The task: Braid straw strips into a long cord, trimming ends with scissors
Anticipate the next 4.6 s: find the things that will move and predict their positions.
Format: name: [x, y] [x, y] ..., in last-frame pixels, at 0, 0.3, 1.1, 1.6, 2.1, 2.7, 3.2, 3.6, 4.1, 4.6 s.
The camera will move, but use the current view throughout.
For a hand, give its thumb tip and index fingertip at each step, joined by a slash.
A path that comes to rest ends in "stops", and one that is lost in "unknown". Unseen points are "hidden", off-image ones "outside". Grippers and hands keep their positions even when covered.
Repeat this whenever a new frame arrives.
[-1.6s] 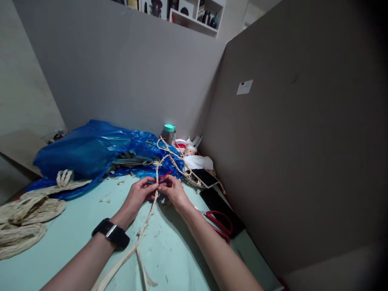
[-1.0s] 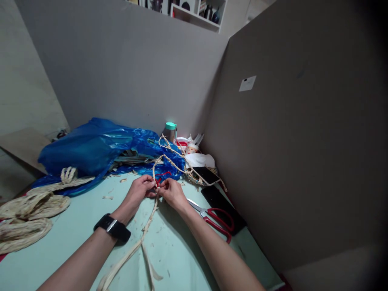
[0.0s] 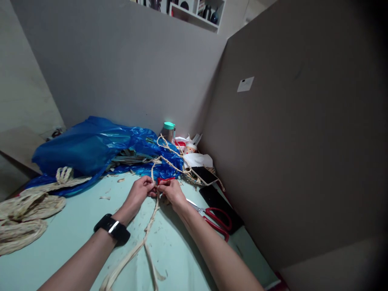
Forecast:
right hand: [155, 186]/[158, 189] [156, 187]/[160, 189] [159, 181]/[162, 181] [160, 178]/[159, 178] [158, 182]/[155, 182] [158, 187]/[154, 187] [160, 186]/[155, 186] [159, 186]/[156, 186] [157, 182]/[165, 178] [161, 188]/[161, 186]

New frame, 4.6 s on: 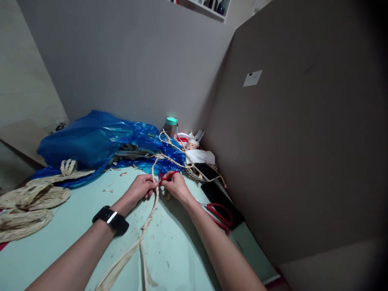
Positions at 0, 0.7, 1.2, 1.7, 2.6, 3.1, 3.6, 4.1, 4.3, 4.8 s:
left hand: [160, 184]/[157, 186] [162, 181]/[158, 185] [163, 185]/[160, 187] [160, 182]/[158, 183] [161, 180]/[159, 180] [162, 178]/[158, 178] [165, 181]/[163, 178] [164, 184]/[163, 182] [164, 182]/[164, 183] [168, 187]/[161, 186]
right hand: [163, 183]/[162, 181] [161, 180]/[160, 179] [160, 179]/[167, 173] unknown

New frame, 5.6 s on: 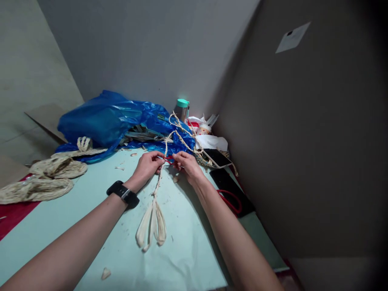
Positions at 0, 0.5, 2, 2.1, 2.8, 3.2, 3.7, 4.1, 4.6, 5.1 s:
braided straw cord: [166, 145] [163, 138] [169, 142] [167, 142] [168, 127] [163, 140] [163, 138] [165, 140] stops
red string: [170, 161] [174, 163] [170, 165] [168, 163] [161, 159] [158, 152] [165, 159] [167, 161] stops
left hand: [166, 161]/[167, 158] [164, 157]/[163, 155] [173, 166]/[175, 163] [173, 168]/[175, 165] [169, 164]/[169, 168] [167, 161]/[169, 166] [169, 164]/[167, 167] [170, 166]/[168, 161] [170, 172]/[170, 174] [169, 169]/[171, 167]
right hand: [172, 155]/[176, 160] [177, 152]/[182, 153] [174, 174]/[170, 175] [173, 174]/[170, 177] [158, 149]/[157, 148] [172, 164]/[166, 164] [170, 163]/[160, 166] [171, 166]/[171, 163] [174, 174]/[172, 175] [169, 172]/[171, 176]

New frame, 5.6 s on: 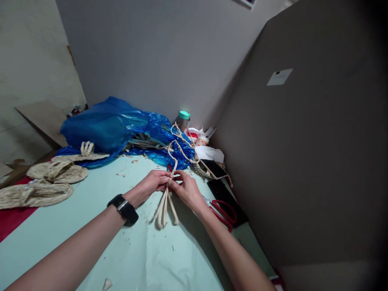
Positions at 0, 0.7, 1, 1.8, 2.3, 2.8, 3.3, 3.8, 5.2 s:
braided straw cord: [170, 152] [167, 150] [166, 152] [174, 144] [174, 143] [172, 146] [172, 147] [168, 152] [170, 152]
left hand: [173, 181]/[175, 180] [167, 179]/[170, 183] [166, 182]/[164, 190] [172, 170]/[172, 175] [172, 168]/[174, 173] [161, 167]/[167, 168] [168, 164]/[173, 161] [168, 176]/[164, 176] [171, 190]/[167, 193]
right hand: [170, 181]/[171, 177] [172, 178]/[169, 179] [174, 180]/[170, 179] [175, 181]/[170, 181] [175, 182]/[169, 181] [175, 182]/[168, 179] [172, 182]/[168, 182] [168, 181]/[168, 178] [171, 196]/[169, 187]

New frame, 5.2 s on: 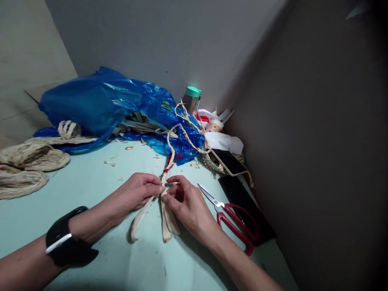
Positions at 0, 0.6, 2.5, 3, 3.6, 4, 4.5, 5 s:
left hand: [167, 188]/[162, 191] [166, 189]/[165, 188] [162, 197]/[159, 193] [166, 195]/[166, 195] [161, 197]/[156, 212] [176, 218]/[159, 234] [169, 192]/[163, 197] [167, 195]/[162, 199]
right hand: [167, 196]/[165, 184] [174, 186]/[171, 191] [153, 244]/[146, 228] [173, 187]/[167, 186] [168, 192]/[172, 211] [162, 195]/[159, 205] [167, 195]/[168, 215] [167, 202]/[166, 212]

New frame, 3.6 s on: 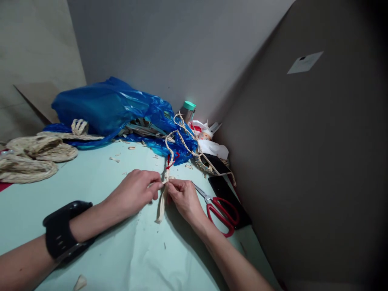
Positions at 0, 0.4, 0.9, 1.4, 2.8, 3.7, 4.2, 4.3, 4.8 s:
braided straw cord: [167, 141] [168, 140] [169, 141] [169, 141] [161, 139] [172, 130] stops
loose straw strip: hidden hidden hidden hidden hidden [138, 131] [138, 128] [138, 127] [123, 119]
left hand: [163, 186]/[159, 198] [176, 201]/[163, 213] [170, 182]/[164, 187] [168, 185]/[163, 189] [159, 189]/[160, 191] [156, 190]/[157, 191] stops
right hand: [169, 184]/[171, 198] [165, 183]/[161, 193] [168, 185]/[169, 200] [167, 192]/[166, 201] [161, 176]/[159, 181] [145, 135]/[145, 131] unknown

